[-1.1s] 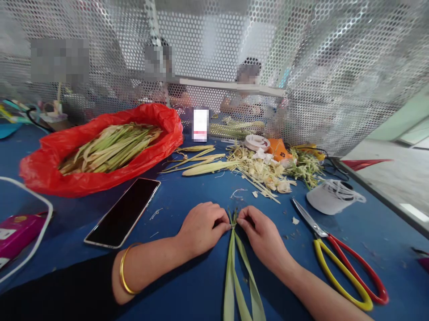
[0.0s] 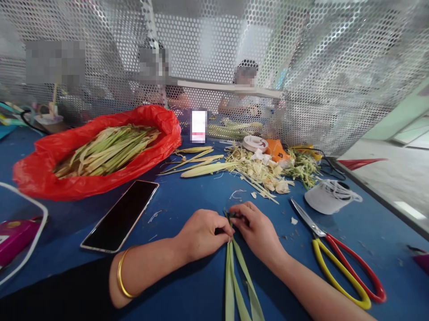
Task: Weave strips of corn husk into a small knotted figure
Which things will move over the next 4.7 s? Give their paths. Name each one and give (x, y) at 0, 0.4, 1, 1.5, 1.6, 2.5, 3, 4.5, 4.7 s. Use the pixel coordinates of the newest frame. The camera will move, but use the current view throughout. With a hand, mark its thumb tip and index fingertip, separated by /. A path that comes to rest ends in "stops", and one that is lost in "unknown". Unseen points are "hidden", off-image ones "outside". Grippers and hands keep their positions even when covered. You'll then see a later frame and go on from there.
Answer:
left hand: (226, 236)/(233, 241) (226, 235)/(233, 241) (233, 234)/(234, 234) (235, 222)/(232, 231) (234, 221)/(232, 229) (232, 217)/(228, 225) (233, 220)/(229, 227) (233, 219)/(232, 222) (233, 220)/(232, 219)
right hand: (237, 219)/(230, 214) (236, 219)/(234, 225) (236, 216)/(238, 223) (236, 215)/(240, 222) (236, 216)/(239, 223) (234, 222)/(235, 228) (235, 221)/(238, 231) (235, 221)/(239, 231) (234, 225)/(235, 234)

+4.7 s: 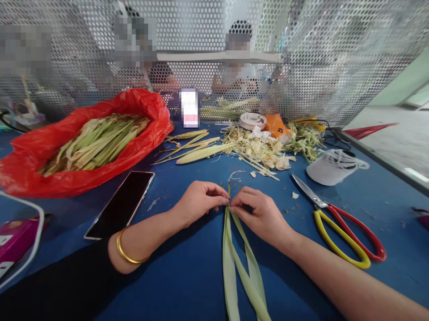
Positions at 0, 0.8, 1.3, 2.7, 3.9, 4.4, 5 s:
left hand: (231, 200)/(230, 200) (221, 199)/(228, 201) (226, 197)/(224, 201) (226, 194)/(221, 197) (223, 204)/(228, 206) (234, 197)/(227, 198) (225, 186)/(225, 186)
right hand: (232, 206)/(234, 213) (235, 202)/(227, 196) (237, 201)/(226, 195) (251, 205)/(246, 213) (240, 209)/(237, 215) (232, 205)/(235, 203) (232, 207)/(232, 209)

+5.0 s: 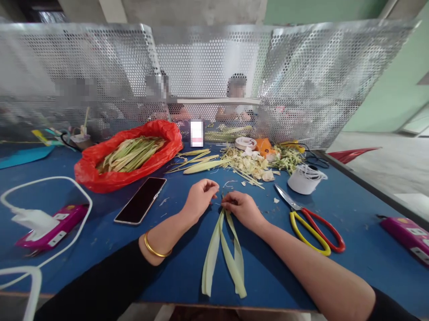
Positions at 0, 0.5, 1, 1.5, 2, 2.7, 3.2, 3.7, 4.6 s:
tied bunch of corn husk strips: (223, 241) (224, 243) (223, 240) (217, 229) (212, 228) (212, 222) stops
scissors with red and yellow handles: (302, 217) (302, 217) (302, 217) (302, 217) (302, 217) (302, 217) (300, 215) (301, 221) (257, 254)
left hand: (218, 187)/(219, 188) (219, 201)/(223, 200) (221, 197)/(226, 191) (227, 198)/(229, 198) (228, 195)/(224, 197) (223, 191)/(219, 192) (225, 194)/(220, 192) (225, 198)/(221, 185) (223, 197)/(220, 181)
right hand: (224, 205)/(223, 206) (224, 203)/(223, 201) (227, 205)/(230, 209) (230, 192)/(231, 197) (228, 198)/(227, 202) (234, 202)/(234, 205) (304, 223)/(302, 212) (299, 230)/(294, 214) (277, 234)/(251, 254)

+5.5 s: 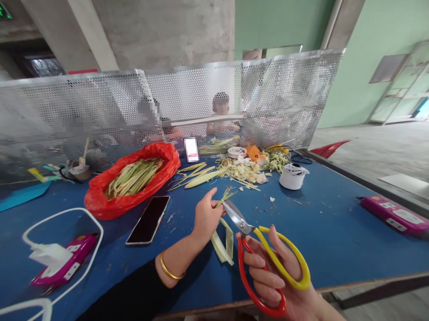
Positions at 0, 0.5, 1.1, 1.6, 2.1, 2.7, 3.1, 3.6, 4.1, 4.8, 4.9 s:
tied bunch of corn husk strips: (219, 226) (219, 228) (215, 228) (215, 227) (216, 226) (232, 220) (219, 222) (216, 223) (213, 218) (229, 227) (227, 235)
scissors with red and yellow handles: (256, 241) (251, 240) (275, 209) (254, 209) stops
left hand: (225, 205)/(217, 188) (225, 206)/(218, 189) (226, 199)/(223, 201) (223, 197)/(220, 200) (217, 192)/(222, 195) (215, 186)/(218, 181) (222, 193)/(235, 211) (213, 190)/(220, 190) (212, 189)/(221, 193) (237, 207)/(238, 215) (244, 219)/(245, 224)
right hand: (266, 226)/(249, 244) (255, 231)/(244, 244) (276, 213)/(276, 202) (216, 204)/(218, 206) (245, 180)/(245, 171) (220, 207)/(224, 212) (230, 200)/(239, 205) (227, 194)/(232, 203) (231, 194)/(237, 199) (234, 185)/(234, 189) (231, 190)/(231, 193)

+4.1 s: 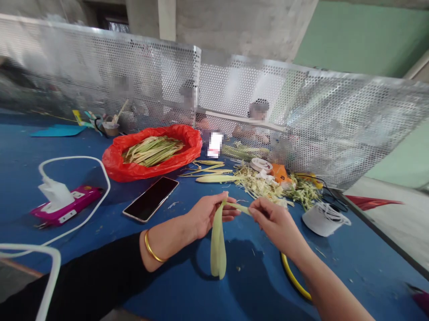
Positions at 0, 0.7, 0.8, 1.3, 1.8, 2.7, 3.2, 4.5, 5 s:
tied bunch of corn husk strips: (218, 225) (235, 246) (230, 254) (225, 243) (229, 232) (220, 219) (220, 217) (224, 217) (226, 237)
left hand: (228, 192)/(235, 201) (254, 227)/(249, 235) (259, 246)/(255, 250) (254, 226)/(258, 241) (244, 215)/(253, 227) (229, 196)/(237, 199) (229, 195)/(240, 196) (235, 196)/(241, 196) (259, 249)/(259, 255)
right hand: (249, 208)/(253, 216) (257, 200)/(255, 204) (252, 204)/(249, 207) (242, 208)/(242, 225) (244, 206)/(249, 217) (235, 213)/(238, 231) (244, 212)/(242, 221) (241, 216)/(239, 226) (235, 219)/(236, 225)

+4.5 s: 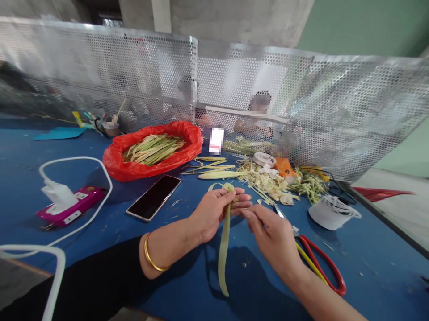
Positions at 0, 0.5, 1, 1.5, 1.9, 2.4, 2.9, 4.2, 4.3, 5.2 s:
tied bunch of corn husk strips: (227, 214) (230, 234) (224, 226) (220, 216) (224, 217) (236, 215) (237, 213) (245, 230) (247, 231) (243, 223)
left hand: (238, 192)/(244, 192) (265, 245)/(264, 251) (244, 205)/(246, 206) (230, 193)/(237, 195) (235, 200)/(241, 200) (244, 205)/(249, 210) (243, 206)/(251, 209) (255, 233)/(261, 241) (254, 227)/(261, 235) (254, 221)/(255, 221)
right hand: (245, 212)/(243, 222) (238, 216)/(240, 222) (241, 235)/(235, 233) (227, 242)/(218, 235) (228, 237)/(217, 231) (255, 201)/(254, 207) (241, 206)/(242, 215) (260, 209)/(253, 219) (261, 208)/(255, 218) (255, 205)/(256, 218)

